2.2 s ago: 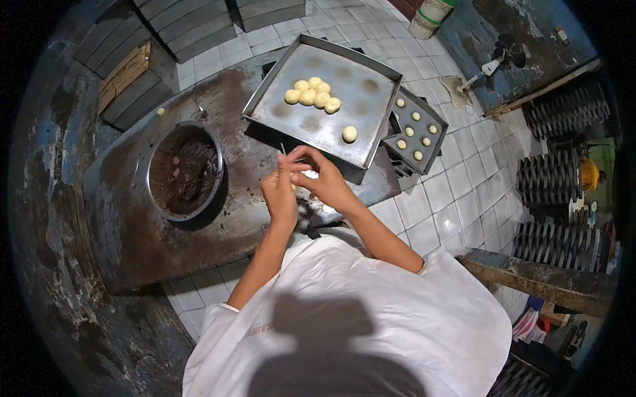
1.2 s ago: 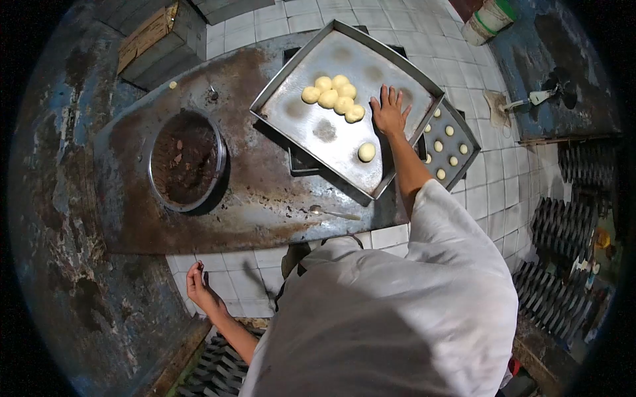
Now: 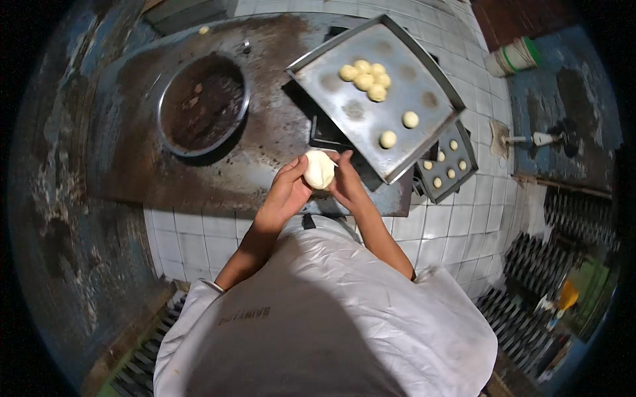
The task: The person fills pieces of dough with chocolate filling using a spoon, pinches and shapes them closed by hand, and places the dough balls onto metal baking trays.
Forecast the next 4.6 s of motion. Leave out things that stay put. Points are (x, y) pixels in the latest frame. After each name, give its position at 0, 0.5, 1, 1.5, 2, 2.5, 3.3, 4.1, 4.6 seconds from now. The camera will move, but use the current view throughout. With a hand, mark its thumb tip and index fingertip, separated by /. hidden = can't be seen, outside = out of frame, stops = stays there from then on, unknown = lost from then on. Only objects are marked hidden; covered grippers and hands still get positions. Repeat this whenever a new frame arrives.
metal spoon: (293, 155) (255, 132) (229, 107) (182, 139) (295, 191) (345, 195) stops
pale dough ball: (318, 169) (201, 172) (176, 187) (178, 176) (266, 160) (314, 188) (233, 193) (213, 197) (218, 192)
left hand: (304, 156)/(319, 152) (180, 171)/(187, 163) (158, 189)/(162, 182) (157, 180)/(162, 172) (235, 164)/(247, 152) (288, 185)/(311, 174) (211, 215)/(205, 197) (166, 234)/(179, 230) (177, 216)/(186, 207)
right hand: (334, 152)/(319, 155) (277, 145)/(276, 139) (236, 111)/(240, 106) (194, 135)/(194, 137) (303, 194)/(306, 192) (336, 177)/(316, 176) (244, 228)/(231, 212) (192, 233)/(181, 222) (197, 236)/(187, 223)

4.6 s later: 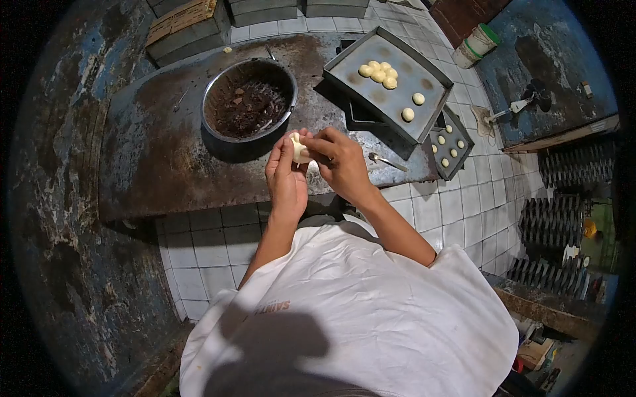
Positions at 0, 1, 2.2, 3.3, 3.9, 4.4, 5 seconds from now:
metal spoon: (386, 161) (386, 161) (386, 161) (381, 160) (260, 118) (259, 122) (312, 133)
pale dough ball: (299, 148) (354, 146) (426, 84) stops
pale dough ball: (390, 82) (390, 82) (390, 82) (343, 154) (258, 172) (251, 185) (298, 141)
left hand: (287, 142)/(296, 134) (361, 114)/(373, 130) (357, 112)/(353, 112) (328, 119)/(339, 124) (229, 161)/(230, 154) (217, 178)/(222, 170) (280, 125)/(287, 116)
right hand: (309, 159)/(304, 141) (363, 137)/(359, 140) (406, 77)/(406, 67) (380, 153)/(386, 147) (267, 110)/(263, 111) (264, 120)/(265, 119) (319, 133)/(325, 133)

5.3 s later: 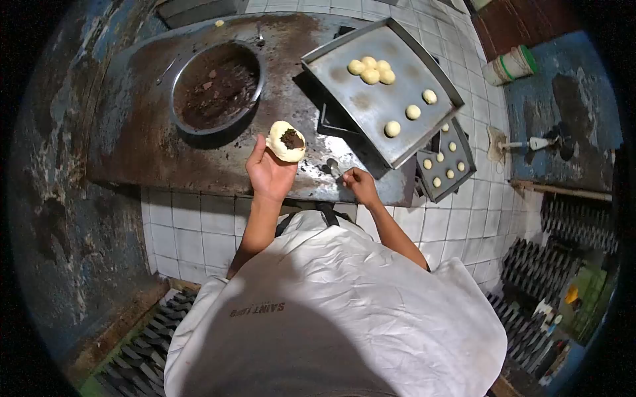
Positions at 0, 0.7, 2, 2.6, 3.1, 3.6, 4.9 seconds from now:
metal spoon: (337, 171) hidden (359, 176) stops
pale dough ball: (286, 142) (318, 160) (223, 180) (251, 170) (312, 144) (363, 100) hidden
pale dough ball: (356, 67) (356, 67) (356, 67) (356, 67) (356, 67) (356, 67) (343, 86)
left hand: (256, 137)/(277, 127) (322, 178)/(319, 152) (178, 186)/(194, 175) (217, 174)/(232, 165) (303, 120)/(319, 127) (305, 142)/(306, 136) (353, 74)/(349, 70)
right hand: (342, 176)/(342, 179) (334, 175)/(331, 153) (206, 192)/(209, 184) (232, 180)/(241, 172) (320, 138)/(329, 122) (363, 115)/(365, 99) (381, 54)/(366, 65)

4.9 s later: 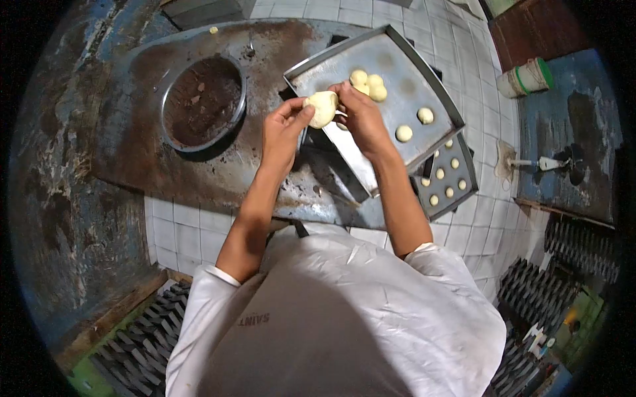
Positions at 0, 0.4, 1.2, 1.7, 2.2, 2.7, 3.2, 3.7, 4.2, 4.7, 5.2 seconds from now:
metal spoon: (334, 197) (287, 174) (201, 133) (184, 136) (257, 171) (326, 195) stops
pale dough ball: (321, 108) (292, 167) (187, 186) (183, 168) (248, 157) (288, 177) (277, 178) (229, 179) (209, 175) (206, 176) (240, 169)
left hand: (312, 108)/(312, 101) (267, 151)/(289, 150) (158, 180)/(163, 176) (152, 165)/(158, 160) (209, 151)/(221, 144) (251, 171)/(282, 167) (272, 210)/(269, 184) (171, 208)/(185, 194) (148, 201)/(155, 195) (159, 192)/(170, 185) (201, 170)/(210, 172)
right hand: (344, 83)/(327, 96) (317, 152)/(302, 159) (200, 129)/(201, 128) (187, 133)/(191, 134) (258, 181)/(264, 181) (321, 184)/(321, 177) (280, 205)/(274, 184) (197, 213)/(195, 197) (175, 213)/(164, 201) (166, 216)/(160, 204) (206, 196)/(207, 185)

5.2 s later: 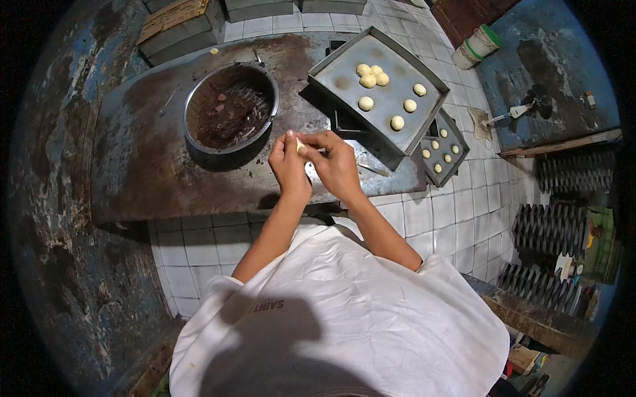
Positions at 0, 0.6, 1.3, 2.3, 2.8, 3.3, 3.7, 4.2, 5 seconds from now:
metal spoon: (371, 169) (371, 169) (371, 169) (363, 166) (359, 165) (226, 134) (231, 141) (276, 145) hidden
pale dough ball: (300, 148) (355, 137) hidden (342, 83) stops
pale dough ball: (368, 80) (368, 80) (368, 80) (355, 119) (300, 176) (225, 195) (216, 200) (266, 151) (336, 155)
left hand: (290, 132)/(298, 134) (362, 108)/(369, 115) (286, 175)/(288, 173) (376, 98)/(375, 97) (290, 147)/(292, 149) (186, 184)/(198, 179) (183, 193)/(190, 188) (234, 135)/(245, 128) (331, 129)/(355, 126)
right hand: (307, 149)/(305, 140) (363, 130)/(350, 123) (329, 74)/(336, 60) (383, 90)/(379, 96) (368, 170)/(368, 161) (229, 129)/(228, 128) (234, 136)/(236, 137) (281, 149)/(286, 146) (365, 130)/(346, 136)

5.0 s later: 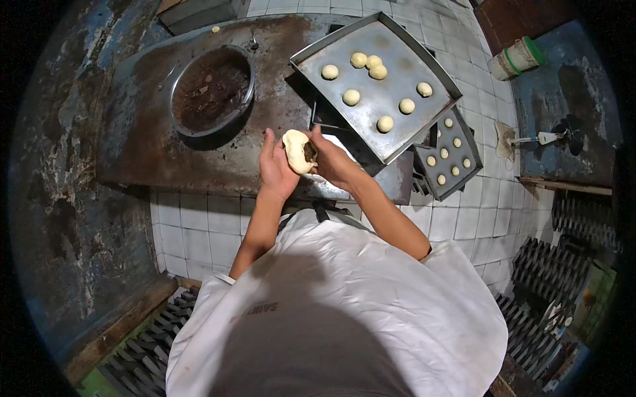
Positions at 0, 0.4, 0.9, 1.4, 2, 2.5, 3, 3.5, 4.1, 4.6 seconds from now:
pale dough ball: (299, 152) (280, 146) (227, 135) (211, 126) (216, 129) (217, 125) (264, 134) (399, 81) (404, 65) hidden
left hand: (267, 130)/(302, 128) (272, 171)/(268, 144) (174, 150)/(181, 127) (157, 134)/(166, 127) (164, 138)/(179, 130) (154, 143)/(166, 132) (219, 122)/(238, 122) (292, 123)/(294, 119) (272, 132)/(273, 133) (268, 134)/(271, 135)
right hand: (312, 133)/(296, 137) (276, 164)/(265, 129) (211, 157)/(208, 138) (170, 161)/(161, 140) (163, 165)/(157, 145) (164, 155)/(166, 146) (230, 137)/(243, 122) (395, 73)/(399, 62) (403, 55)/(408, 50) (391, 48)/(397, 38)

